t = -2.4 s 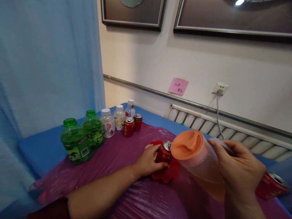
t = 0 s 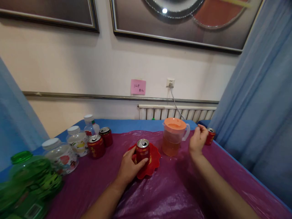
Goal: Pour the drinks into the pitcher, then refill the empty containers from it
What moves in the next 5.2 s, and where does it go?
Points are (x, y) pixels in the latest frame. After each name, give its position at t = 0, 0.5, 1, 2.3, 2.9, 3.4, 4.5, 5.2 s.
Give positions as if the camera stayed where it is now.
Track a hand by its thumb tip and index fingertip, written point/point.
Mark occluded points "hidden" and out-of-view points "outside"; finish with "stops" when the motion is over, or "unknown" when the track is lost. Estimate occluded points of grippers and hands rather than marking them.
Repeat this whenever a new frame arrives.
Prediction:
red drink can with silver top: (143, 151) (146, 153) (151, 157) (157, 154) (164, 146) (212, 141) (217, 146) (217, 146)
left hand: (146, 158)/(142, 146) (149, 160)/(143, 147) (153, 166)/(147, 150) (151, 173)/(148, 149) (150, 170)/(152, 151) (146, 158)/(147, 149) (144, 161)/(146, 153) (133, 148)/(132, 143)
right hand: (198, 126)/(196, 124) (157, 159)/(158, 148) (150, 166)/(154, 148) (154, 160)/(160, 146) (161, 152)/(169, 139) (208, 140)/(217, 137) (200, 156)/(204, 147) outside

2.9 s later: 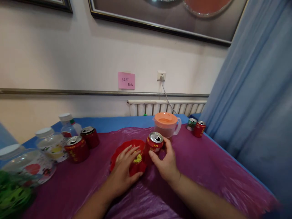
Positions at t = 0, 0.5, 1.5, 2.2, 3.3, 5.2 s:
red drink can with silver top: (154, 145) (202, 135) (205, 141) stops
red drink can with gold lettering: (78, 150) (78, 150) (78, 150) (78, 150) (78, 150) (125, 144)
left hand: (140, 171)/(141, 151) (135, 159)/(136, 149) (132, 163)/(135, 153) (120, 150)/(119, 144) (106, 141)/(106, 139) (131, 146)/(119, 138)
right hand: (150, 152)/(159, 137) (199, 135)/(207, 131) (191, 152)/(195, 142) outside outside unknown

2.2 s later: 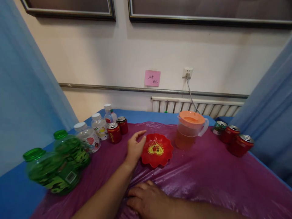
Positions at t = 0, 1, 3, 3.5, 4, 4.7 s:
red drink can with gold lettering: (115, 133) (115, 133) (150, 133) (152, 135) (157, 137) (154, 135)
left hand: (146, 136)/(145, 132) (136, 128)/(136, 126) (155, 135)/(145, 127) (156, 139)/(148, 129) (156, 142)/(152, 130) (157, 141)/(151, 130)

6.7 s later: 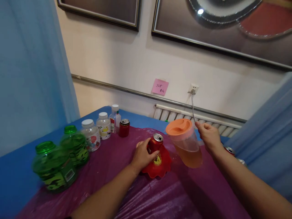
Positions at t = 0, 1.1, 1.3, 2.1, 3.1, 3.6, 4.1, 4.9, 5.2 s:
clear pitcher with orange lid: (185, 144) (185, 149) (185, 149) (185, 149) (185, 149) (185, 149) (186, 150) stops
red drink can with gold lettering: (156, 144) (158, 146) (158, 146) (158, 146) (158, 146) (158, 146) (158, 147) (158, 150) (158, 150)
left hand: (157, 152)/(153, 140) (160, 154)/(156, 143) (160, 155)/(156, 143) (160, 155)/(156, 143) (160, 155)/(156, 143) (160, 155)/(156, 143) (160, 156)/(156, 144) (160, 159)/(157, 147) (159, 159)/(157, 147)
right hand: (195, 122)/(201, 132) (189, 125)/(201, 135) stops

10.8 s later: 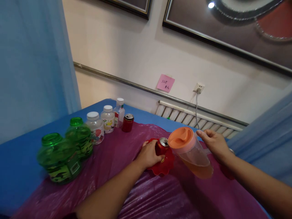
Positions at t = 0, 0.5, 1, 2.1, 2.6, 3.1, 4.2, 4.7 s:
clear pitcher with orange lid: (191, 153) (188, 148) (192, 148) (197, 145) stops
red drink can with gold lettering: (162, 148) (161, 147) (160, 145) (162, 147) (164, 148) (168, 152) (245, 179) (246, 181)
left hand: (163, 157)/(161, 144) (163, 154)/(160, 142) (163, 152)/(160, 140) (163, 154)/(162, 139) (165, 155)/(164, 140) (164, 159)/(168, 144) (165, 143)/(162, 137) (163, 143)/(161, 138)
right hand: (196, 130)/(207, 141) (206, 133)/(208, 143) (217, 144)/(213, 152) (184, 164)/(183, 161) (175, 164)/(178, 152) (165, 156)/(172, 142) (241, 173)/(254, 177) (242, 174)/(256, 182)

